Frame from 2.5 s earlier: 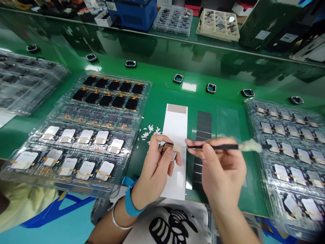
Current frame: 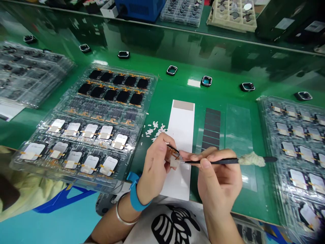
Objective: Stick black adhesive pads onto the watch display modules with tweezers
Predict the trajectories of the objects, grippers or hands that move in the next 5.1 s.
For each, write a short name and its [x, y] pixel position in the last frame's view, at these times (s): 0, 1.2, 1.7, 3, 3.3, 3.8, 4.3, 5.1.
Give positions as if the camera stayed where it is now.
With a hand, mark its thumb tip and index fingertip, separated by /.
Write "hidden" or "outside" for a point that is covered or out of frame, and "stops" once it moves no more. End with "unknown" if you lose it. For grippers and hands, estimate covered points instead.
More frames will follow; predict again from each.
black tweezers with taped handle: [229, 161] [233, 160] [281, 180] outside [304, 199] [289, 196] [269, 186] [259, 183]
watch display module: [173, 156] [177, 151] [192, 165] [203, 177] [193, 162] [188, 159] [188, 156] [190, 152]
left hand: [166, 138]/[174, 152] [177, 146]/[178, 152] [197, 167]/[197, 167] [211, 178]/[220, 177] [202, 165]/[213, 153] [194, 158]/[206, 143] [189, 154]/[201, 135] [193, 157]/[198, 133]
right hand: [202, 158]/[209, 160] [204, 152]/[212, 154] [243, 171]/[253, 172] [260, 193]/[285, 201] [239, 178]/[266, 183] [234, 173]/[255, 179] [220, 165]/[237, 169] [212, 164]/[229, 166]

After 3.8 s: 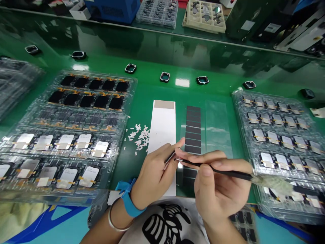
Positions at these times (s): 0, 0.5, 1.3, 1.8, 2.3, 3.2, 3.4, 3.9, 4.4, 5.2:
black tweezers with taped handle: [243, 176] [230, 170] [225, 170] [224, 168] [226, 170] [228, 170] [226, 174] [229, 175] [228, 179] [234, 175]
watch display module: [170, 157] [171, 154] [171, 150] [171, 150] [171, 151] [171, 154] [171, 154] [173, 152] [102, 121] [109, 121]
watch display module: [101, 102] [101, 102] [101, 102] [101, 102] [101, 102] [101, 102] [101, 102] [101, 102] [101, 102] [92, 94]
left hand: [175, 155]/[185, 140] [171, 152]/[181, 132] [174, 154]/[177, 130] [173, 154]/[177, 130] [171, 152]/[177, 131] [173, 153]/[180, 132] [172, 153]/[180, 132] [174, 155]/[180, 139] [105, 118]/[106, 117] [102, 98]/[99, 100]
right hand: [204, 164]/[217, 166] [195, 159]/[206, 160] [190, 158]/[199, 158] [191, 158]/[200, 158] [190, 159]/[202, 158] [193, 159]/[206, 160] [189, 162]/[201, 163] [191, 160]/[206, 163] [190, 162]/[210, 167] [198, 162]/[205, 160]

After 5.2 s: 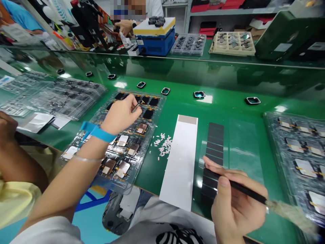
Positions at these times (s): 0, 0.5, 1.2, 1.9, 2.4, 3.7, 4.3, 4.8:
black tweezers with taped handle: [260, 198] [196, 187] [202, 164] [206, 158] [201, 162] [219, 117] [222, 117] [233, 167]
watch display module: [136, 107] [181, 162] [180, 162] [180, 160] [180, 161] [190, 165] [189, 162] [186, 157]
left hand: [141, 110]/[139, 111] [185, 164]/[186, 164] [186, 162]/[188, 163] [185, 161]/[183, 161] [185, 158]/[183, 159] [191, 168]/[195, 169] [190, 165]/[193, 166] [182, 149]/[183, 151]
right hand: [219, 178]/[227, 176] [199, 164]/[192, 162] [196, 151]/[194, 152] [186, 159]/[189, 166] [187, 159]/[187, 163] [202, 116]/[207, 118] [202, 116]/[208, 118] [211, 161]/[218, 163]

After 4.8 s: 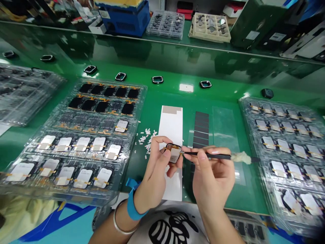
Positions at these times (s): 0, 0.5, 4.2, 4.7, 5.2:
black tweezers with taped handle: [221, 157] [220, 158] [186, 157] [188, 158] [188, 161]
watch display module: [76, 102] [76, 102] [76, 102] [72, 102] [70, 96]
white sticker backing sheet: [171, 149] [171, 149] [178, 141] [179, 142] [179, 144]
right hand: [200, 153]/[207, 154] [197, 151]/[205, 153] [182, 150]/[174, 147] stops

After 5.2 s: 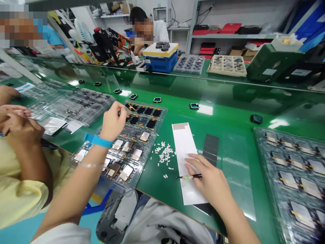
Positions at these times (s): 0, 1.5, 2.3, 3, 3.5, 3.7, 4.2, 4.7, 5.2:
black tweezers with taped handle: [194, 176] [208, 176] [216, 163] [217, 169] [217, 171] [216, 171] [204, 120] [199, 118] [199, 118]
watch display module: [122, 113] [186, 163] [185, 161] [187, 163] [188, 163] [188, 163] [193, 166] stops
left hand: [126, 111]/[129, 113] [192, 168]/[196, 169] [188, 162]/[187, 165] [190, 163]/[189, 166] [190, 163]/[189, 165] [191, 164]/[189, 165] [194, 169]/[198, 167] [193, 170]/[196, 171] [194, 169]/[196, 169]
right hand: [191, 165]/[185, 161] [198, 158]/[195, 158] [192, 161]/[191, 168] [192, 163]/[192, 168] [192, 162]/[193, 168] [191, 162]/[192, 168] [192, 118]/[195, 124] [187, 120]/[192, 121] [187, 122]/[191, 122]

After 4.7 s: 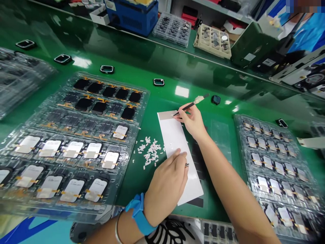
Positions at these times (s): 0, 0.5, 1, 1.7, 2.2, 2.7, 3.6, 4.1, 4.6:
black tweezers with taped handle: [191, 105] [191, 106] [193, 105] [233, 135] [238, 175] [234, 173] [241, 188] [250, 199] [240, 195]
watch display module: [186, 165] [185, 164] [185, 164] [177, 160] [185, 165] [185, 164] hidden hidden hidden
left hand: [187, 167]/[189, 168] [187, 166]/[189, 166] [186, 166]/[189, 167] [178, 159]/[181, 157] [182, 158]/[185, 159] [182, 158]/[185, 158] [197, 183]/[199, 182] [201, 194]/[206, 187] [200, 194]/[203, 192]
right hand: [177, 108]/[181, 109] [177, 110]/[181, 110] [179, 109]/[183, 108] [212, 134]/[217, 133] [212, 166]/[223, 169] [210, 165]/[220, 168] [222, 185]/[224, 182] [222, 194]/[227, 190] [216, 193]/[221, 189]

